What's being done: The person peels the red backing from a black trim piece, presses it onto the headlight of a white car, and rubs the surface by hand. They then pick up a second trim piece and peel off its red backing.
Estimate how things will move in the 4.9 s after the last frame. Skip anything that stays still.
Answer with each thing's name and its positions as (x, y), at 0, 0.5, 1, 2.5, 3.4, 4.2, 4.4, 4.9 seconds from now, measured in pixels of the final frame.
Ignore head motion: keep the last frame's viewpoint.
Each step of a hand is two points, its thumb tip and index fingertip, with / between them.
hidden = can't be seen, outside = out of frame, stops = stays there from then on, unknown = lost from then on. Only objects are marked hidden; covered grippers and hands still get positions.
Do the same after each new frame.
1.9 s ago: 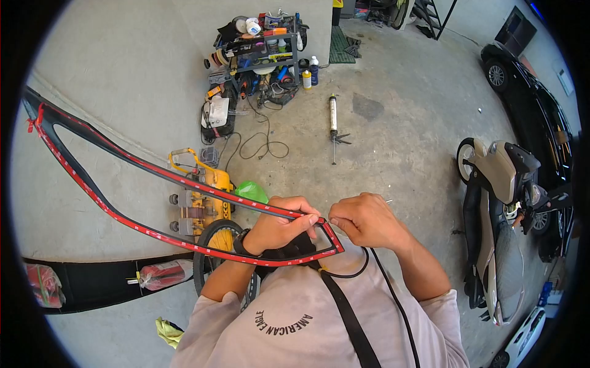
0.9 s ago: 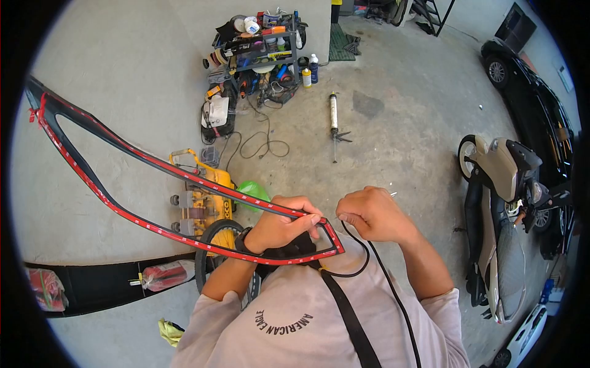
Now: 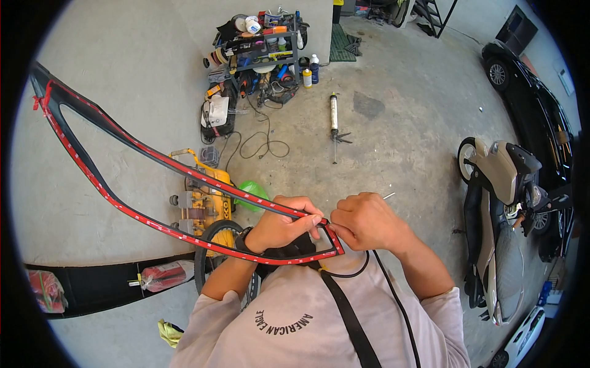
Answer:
black headlight trim piece: (164, 160) (162, 164) (162, 164) (162, 165) (162, 164) (168, 156) (170, 152) (162, 177)
short red backing strip: (333, 239) (334, 241) (334, 243) (334, 242) hidden (334, 246) (329, 250) (403, 207)
long red backing strip: (175, 164) (174, 167) (174, 168) (173, 168) hidden (179, 161) (181, 158) (176, 179)
thin metal pick tool: (388, 196) (390, 201) (391, 200) (393, 209) (393, 210) (388, 204) (382, 212) (374, 290)
right hand: (336, 226)/(344, 224) (342, 226)/(347, 225) (344, 225)/(349, 225) (344, 227)/(344, 225) (344, 227)/(348, 227) (336, 230)/(346, 231) (335, 240)/(344, 240) (405, 209)/(401, 212)

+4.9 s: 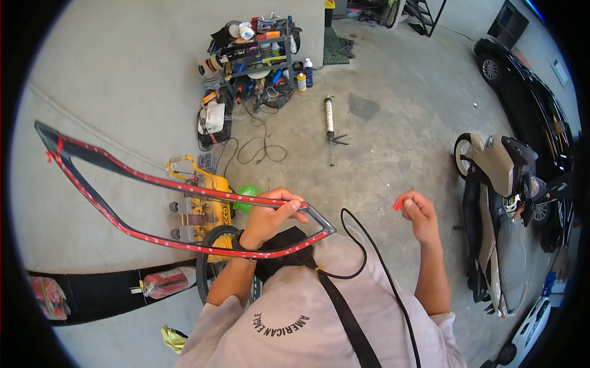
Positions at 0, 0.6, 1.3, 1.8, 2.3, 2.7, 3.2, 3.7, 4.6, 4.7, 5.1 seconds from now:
black headlight trim piece: (161, 182) (227, 84) (490, 244) (480, 359) hidden hidden hidden hidden hidden hidden hidden
short red backing strip: (399, 203) (381, 308) (392, 365) outside hidden hidden hidden hidden hidden hidden hidden
long red backing strip: (175, 184) (244, 111) hidden hidden hidden hidden hidden hidden hidden hidden hidden
thin metal pick tool: (376, 289) (372, 319) (379, 365) outside hidden hidden hidden hidden hidden hidden hidden
left hand: (299, 202)/(300, 204) (311, 176)/(311, 179) (444, 265)/(439, 262) (485, 330)/(487, 329) outside unknown
right hand: (402, 206)/(398, 209) (381, 304)/(379, 303) (392, 362)/(394, 361) outside unknown

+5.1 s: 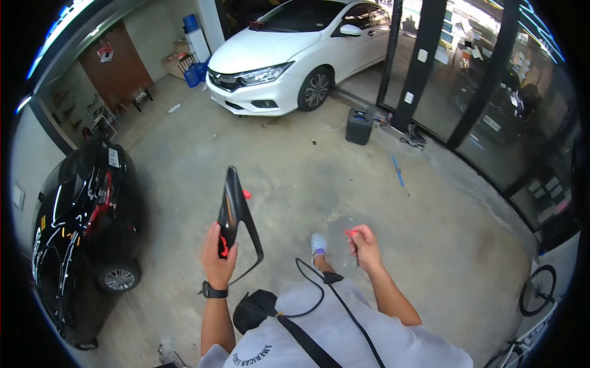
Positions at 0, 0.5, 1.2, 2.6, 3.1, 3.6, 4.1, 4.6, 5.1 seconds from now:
black headlight trim piece: (229, 225) (221, 145) (251, 72) (270, 82) (270, 78) (262, 74) stops
short red backing strip: (351, 234) (319, 157) hidden hidden hidden hidden hidden hidden hidden
long red backing strip: (224, 247) (216, 158) (247, 75) (297, 71) (290, 67) (283, 62) (281, 62) (280, 63) (275, 63)
thin metal pick tool: (357, 259) (331, 180) (308, 119) (290, 83) (285, 83) (284, 81) (286, 83) hidden hidden
left hand: (234, 244)/(217, 223) (222, 161)/(212, 143) (248, 78)/(250, 68) (244, 79)/(239, 82) stops
right hand: (352, 231)/(350, 229) (326, 161)/(326, 163) (304, 105)/(306, 106) (291, 76)/(291, 79) (286, 75)/(289, 77) (285, 72)/(291, 69) stops

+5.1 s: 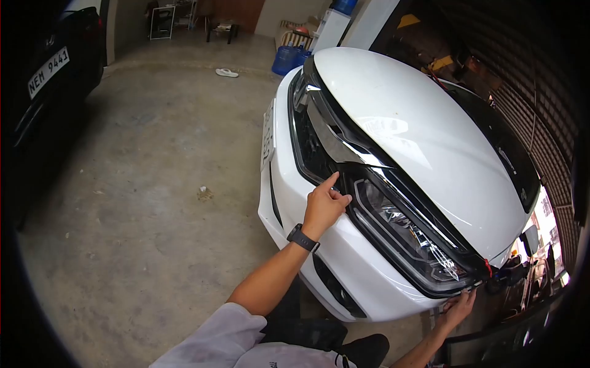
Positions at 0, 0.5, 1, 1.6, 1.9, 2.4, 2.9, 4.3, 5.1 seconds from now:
black headlight trim piece: (417, 217) (410, 209) (417, 213) (424, 229) (430, 236) (439, 244) (438, 242) stops
long red backing strip: (489, 268) (485, 267) (487, 267) (489, 267) (488, 267) (479, 260) (468, 249) (487, 265) (489, 267)
left hand: (349, 197)/(334, 171) (348, 197)/(338, 176) (349, 196)/(338, 177) (348, 196)/(337, 175) (345, 192)/(334, 173) (341, 185)/(334, 170) (336, 179)/(328, 165) (343, 178)/(336, 169) (358, 230)/(355, 164)
right hand: (466, 287)/(475, 281) (468, 289)/(475, 284) (468, 289)/(475, 282) (465, 288)/(473, 284) (463, 287)/(472, 284) (462, 286)/(470, 286) (462, 287)/(471, 285) (458, 287)/(489, 275) (457, 290)/(490, 276)

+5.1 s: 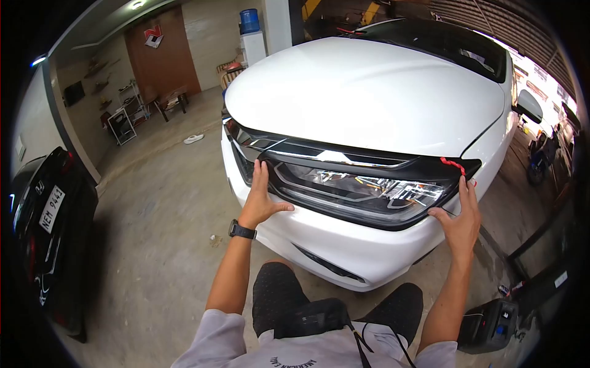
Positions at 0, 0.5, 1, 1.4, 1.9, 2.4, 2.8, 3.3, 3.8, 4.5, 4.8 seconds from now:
black headlight trim piece: (367, 171) (376, 173) (401, 174) (414, 176) (452, 178) (456, 171) (453, 169) (449, 168) (386, 172) (353, 168) (371, 173)
long red backing strip: (453, 165) (468, 163) (488, 174) (516, 189) (537, 198) (531, 185) (517, 165) (507, 159) (460, 154) (431, 154) (447, 149)
left hand: (292, 204)/(259, 158) (308, 204)/(283, 150) (374, 236)/(393, 177) (420, 222)/(449, 184) (437, 204)/(454, 168) (436, 206)/(454, 170) (439, 205)/(456, 171) (438, 205)/(456, 171) (368, 229)/(378, 172) (327, 213)/(313, 163) (344, 222)/(344, 169)
right hand: (433, 211)/(466, 174) (432, 213)/(466, 177) (468, 197)/(479, 187) (469, 189)/(471, 184) (471, 189)/(472, 183) (468, 188)/(478, 171) (467, 187)/(477, 166) (467, 188)/(478, 167) (466, 190)/(475, 166) (471, 191)/(480, 167) (466, 192)/(477, 171)

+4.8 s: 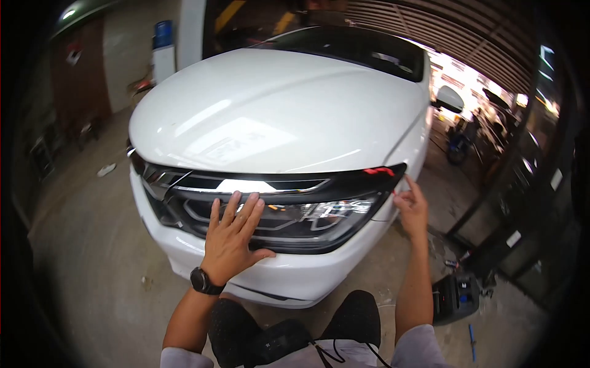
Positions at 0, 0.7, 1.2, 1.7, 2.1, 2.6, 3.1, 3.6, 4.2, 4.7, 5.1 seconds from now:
black headlight trim piece: (290, 198) (373, 185) (362, 185) (323, 196) (297, 200) (290, 197) (290, 194) (293, 197) (325, 192) (338, 189) (335, 190)
long red backing strip: (379, 170) (452, 176) (449, 175) (404, 174) (122, 152) hidden (131, 358) hidden hidden hidden hidden
left hand: (273, 255)/(261, 201) (367, 183)/(377, 163) (362, 160)/(358, 159) (318, 137)/(315, 135) (82, 124)/(81, 127) unknown
right hand: (396, 198)/(405, 175) (379, 206)/(401, 180) (370, 203)/(392, 179) (380, 202)/(408, 181) (382, 200)/(407, 182) (386, 195)/(408, 176) (385, 192)/(404, 176) (385, 191)/(403, 177) (382, 191)/(401, 178) (377, 193)/(397, 180) (376, 194)/(396, 181)

